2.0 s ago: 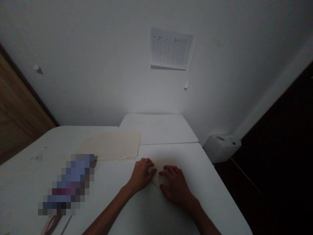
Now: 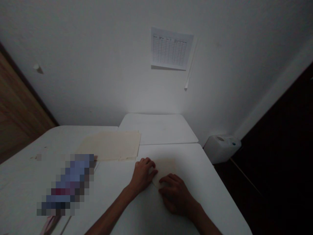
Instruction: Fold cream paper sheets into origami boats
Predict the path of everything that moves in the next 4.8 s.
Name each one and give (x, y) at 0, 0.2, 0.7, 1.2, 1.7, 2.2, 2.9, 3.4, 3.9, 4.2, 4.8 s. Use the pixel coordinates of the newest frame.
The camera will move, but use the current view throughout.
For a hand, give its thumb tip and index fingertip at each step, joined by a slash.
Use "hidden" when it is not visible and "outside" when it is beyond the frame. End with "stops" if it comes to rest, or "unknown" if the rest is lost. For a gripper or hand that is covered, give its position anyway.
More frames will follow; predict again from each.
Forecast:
left hand: (155, 171)/(155, 169) (156, 171)/(156, 167) (152, 168)/(153, 169) (154, 168)/(154, 169) (154, 168)/(154, 169) (153, 169)/(154, 168) (154, 171)/(158, 173) (156, 186)/(160, 174) (156, 185)/(160, 172) stops

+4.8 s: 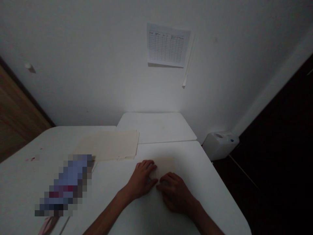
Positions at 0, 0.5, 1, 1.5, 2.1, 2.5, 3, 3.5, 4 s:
left hand: (155, 181)/(158, 168) (154, 177)/(158, 168) (153, 177)/(157, 168) (153, 177)/(157, 169) (153, 178)/(156, 169) (150, 187)/(157, 186) (148, 190)/(157, 185) (139, 175)/(144, 171) (137, 175)/(141, 169)
right hand: (164, 197)/(158, 190) (161, 191)/(161, 193) (160, 185)/(157, 175) (159, 186)/(156, 171) (159, 188)/(157, 168) stops

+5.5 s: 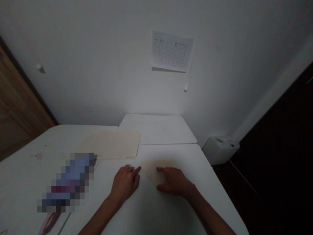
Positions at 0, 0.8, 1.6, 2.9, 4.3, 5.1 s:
left hand: (137, 175)/(141, 168) (153, 178)/(155, 176) (156, 181)/(159, 179) (162, 182)/(160, 184) (152, 184)/(158, 179) (154, 185)/(156, 181)
right hand: (159, 190)/(157, 168) (163, 189)/(159, 168) (174, 166)/(178, 158) (178, 175)/(173, 165) (164, 173)/(161, 169) (160, 172)/(157, 163)

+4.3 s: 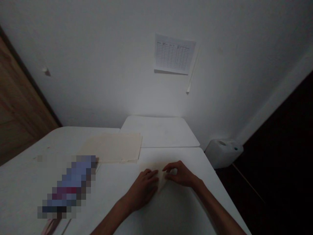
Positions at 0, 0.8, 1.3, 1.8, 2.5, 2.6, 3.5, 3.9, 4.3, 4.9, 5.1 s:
left hand: (154, 189)/(160, 183) (157, 190)/(158, 185) (157, 188)/(159, 191) (157, 189)/(159, 190) (156, 191)/(159, 187) (156, 191)/(159, 186) (156, 191)/(159, 186) (156, 191)/(160, 185) (158, 190)/(159, 184) (157, 191)/(158, 187) (157, 192)/(157, 187)
right hand: (167, 178)/(163, 172) (163, 176)/(159, 166) (162, 175)/(160, 165) (162, 175)/(160, 165) (163, 172)/(162, 162) (163, 172)/(161, 162) (163, 172)/(161, 162) (168, 175)/(164, 173) (167, 197)/(158, 189) (167, 197)/(159, 186) (172, 188)/(165, 180)

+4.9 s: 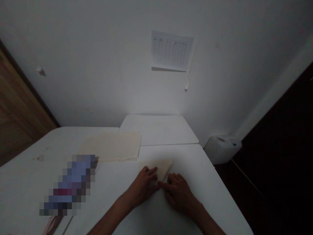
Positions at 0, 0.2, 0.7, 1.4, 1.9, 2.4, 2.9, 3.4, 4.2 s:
left hand: (158, 188)/(158, 184) (157, 188)/(157, 184) (156, 188)/(158, 184) (156, 187)/(157, 183) (157, 188)/(157, 184) (156, 186)/(157, 183) (153, 176)/(156, 179) (152, 170)/(155, 161) (151, 171)/(153, 159)
right hand: (167, 193)/(159, 183) (172, 184)/(165, 177) (176, 172)/(173, 166) (165, 181)/(159, 175) (166, 187)/(161, 180) (175, 169)/(173, 167) (161, 170)/(160, 172) (160, 171)/(158, 158) (161, 172)/(160, 159)

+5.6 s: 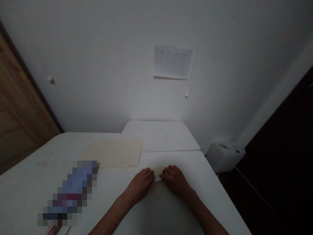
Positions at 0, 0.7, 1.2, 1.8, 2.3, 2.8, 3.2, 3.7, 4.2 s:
left hand: (150, 182)/(155, 181) (149, 186)/(157, 181) (148, 186)/(157, 181) (148, 186)/(157, 180) (149, 186)/(158, 181) (148, 186)/(157, 181) (144, 186)/(153, 181) (142, 188)/(146, 181) (139, 189)/(143, 182)
right hand: (163, 179)/(160, 178) (163, 183)/(156, 181) (166, 188)/(158, 177) (180, 186)/(173, 176) (166, 178)/(162, 177) (162, 181)/(156, 176) (159, 181)/(157, 178) stops

